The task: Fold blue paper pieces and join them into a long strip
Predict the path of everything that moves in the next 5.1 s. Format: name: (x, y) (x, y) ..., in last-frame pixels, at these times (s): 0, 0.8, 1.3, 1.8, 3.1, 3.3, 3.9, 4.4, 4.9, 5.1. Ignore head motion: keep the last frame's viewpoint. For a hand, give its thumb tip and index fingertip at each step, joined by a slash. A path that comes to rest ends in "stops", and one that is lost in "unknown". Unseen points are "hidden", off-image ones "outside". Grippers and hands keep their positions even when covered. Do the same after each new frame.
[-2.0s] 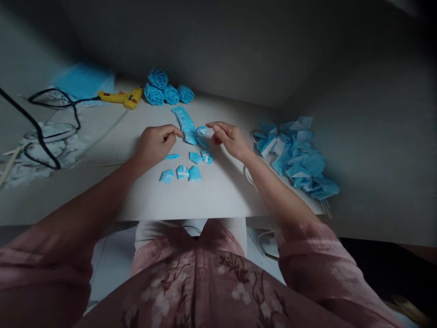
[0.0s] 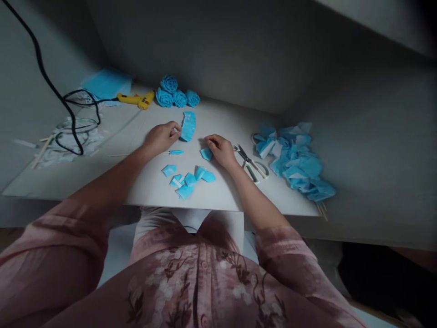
long strip of joined blue paper pieces: (188, 126) (192, 117) (196, 101) (196, 95) (197, 107) (198, 104) (200, 105) (201, 108) (200, 124) (199, 131)
folded blue paper piece: (206, 154) (204, 155) (204, 155) (204, 155) (203, 156) (203, 158) (219, 124) (217, 121) stops
left hand: (179, 136)/(180, 134) (188, 131)/(189, 131) (178, 118)/(179, 117) (191, 103)/(193, 100) (190, 118)/(192, 110) (192, 117)/(192, 108) (193, 116)/(194, 108) (189, 103)/(196, 110) unknown
right hand: (208, 141)/(203, 140) (197, 119)/(195, 121) (200, 107)/(197, 99) (203, 114)/(199, 108) (205, 155)/(204, 153) (206, 159)/(204, 157) (218, 127)/(220, 123) (221, 122)/(217, 120) (215, 119)/(219, 108) (212, 119)/(216, 108)

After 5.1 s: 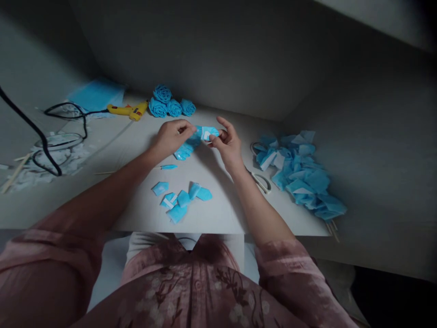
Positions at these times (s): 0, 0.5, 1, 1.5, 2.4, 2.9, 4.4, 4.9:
left hand: (194, 130)/(190, 135) (199, 136)/(193, 136) (195, 131)/(194, 134) (195, 138)/(198, 139) (196, 139)/(199, 141) (193, 128)/(194, 130) (194, 128)/(190, 132) (198, 138)/(199, 140)
right hand: (206, 131)/(212, 117) (205, 134)/(203, 135) (204, 133)/(208, 142) (203, 136)/(202, 142) (199, 138)/(201, 143) (201, 135)/(203, 142) (203, 133)/(208, 143) (200, 134)/(204, 142)

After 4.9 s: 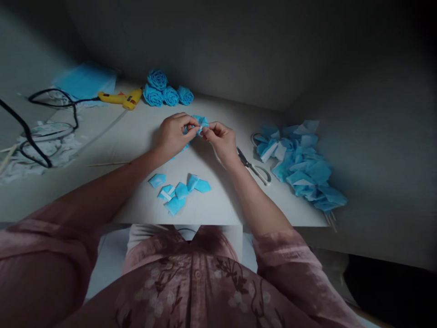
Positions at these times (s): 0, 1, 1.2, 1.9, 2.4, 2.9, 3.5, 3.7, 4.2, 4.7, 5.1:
left hand: (196, 128)/(197, 130) (194, 131)/(195, 134) (193, 131)/(196, 133) (193, 130)/(197, 133) (176, 106)/(178, 111) (92, 129)/(79, 117) (193, 124)/(189, 126) (195, 123)/(188, 127) (190, 124)/(190, 126) (191, 128)/(195, 130) (191, 133)/(193, 135)
right hand: (198, 123)/(203, 132) (197, 127)/(199, 136) (197, 127)/(198, 134) (196, 127)/(200, 135) (207, 120)/(213, 132) (205, 120)/(210, 129) (205, 118)/(207, 127) (202, 120)/(204, 130) (196, 125)/(204, 135) (195, 129)/(203, 137) (197, 134)/(203, 139)

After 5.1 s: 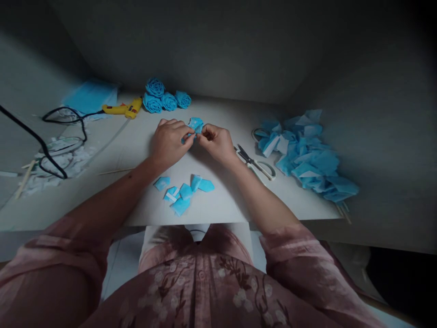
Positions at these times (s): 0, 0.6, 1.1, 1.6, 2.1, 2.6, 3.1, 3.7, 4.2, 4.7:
left hand: (191, 135)/(194, 137) (188, 128)/(189, 130) (195, 132)/(188, 135) (191, 130)/(185, 134) (187, 118)/(183, 126) (190, 132)/(193, 135) (190, 136)/(192, 139) (189, 135)/(193, 137) (142, 107)/(142, 112) (115, 132)/(106, 114)

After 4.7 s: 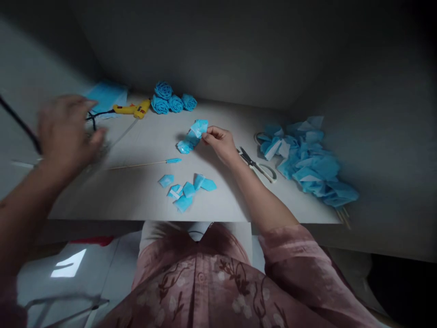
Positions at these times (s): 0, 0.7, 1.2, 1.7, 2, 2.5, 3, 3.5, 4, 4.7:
long strip of joined blue paper pieces: (188, 142) (188, 142) (188, 142) (193, 131) (187, 122) (192, 124) (194, 124) (203, 125) (203, 127) (207, 131)
folded blue paper piece: (200, 128) (198, 132) (227, 106) (210, 131) (195, 146) (197, 141) (201, 138) (203, 137) (201, 140) (203, 143)
left hand: (127, 130)/(119, 113) (196, 136)/(192, 141) (181, 130)/(175, 140) (187, 131)/(185, 133) (188, 116)/(181, 123) (196, 119)/(190, 129) (197, 119)/(191, 129) (202, 127)/(194, 128) (203, 133)/(194, 128) (205, 137)/(197, 132)
right hand: (198, 133)/(204, 140) (204, 125)/(204, 127) (227, 102)/(228, 112) (214, 129)/(217, 133) (197, 142)/(202, 143) (200, 137)/(204, 140) (205, 136)/(207, 139) (208, 136)/(209, 139) (206, 132)/(213, 121) (199, 135)/(209, 118)

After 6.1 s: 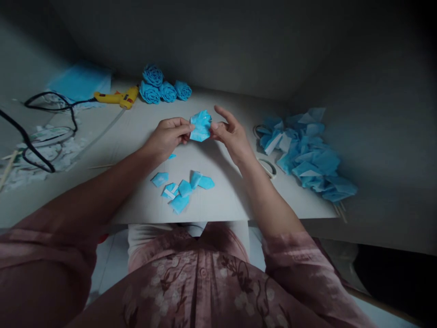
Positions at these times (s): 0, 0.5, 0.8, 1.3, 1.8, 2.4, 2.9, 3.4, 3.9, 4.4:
long strip of joined blue paper pieces: (201, 122) (213, 124) (213, 123) (210, 117) (193, 123) (193, 124) (190, 120) stops
folded blue paper piece: (199, 133) (218, 117) (219, 115) (207, 124) (192, 138) (191, 139) (194, 133) (192, 135) (192, 135) hidden
folded blue paper piece: (195, 179) (195, 179) (195, 179) (195, 179) (195, 179) (195, 179) (195, 179) (195, 179) (197, 153) (197, 141)
left hand: (197, 125)/(188, 132) (186, 106)/(195, 125) (194, 116)/(206, 135) (184, 104)/(193, 110) (179, 98)/(179, 98) (184, 125)/(184, 126) (184, 140)/(185, 141) (182, 143)/(182, 145) (193, 132)/(195, 142) (198, 145)/(191, 145)
right hand: (207, 122)/(210, 109) (222, 114)/(223, 103) (224, 110)/(225, 100) (214, 116)/(213, 100) (202, 135)/(198, 117) (206, 135)/(201, 119) (205, 126)/(199, 115) (209, 170)/(199, 162) (200, 157)/(202, 157) (195, 151)/(200, 149)

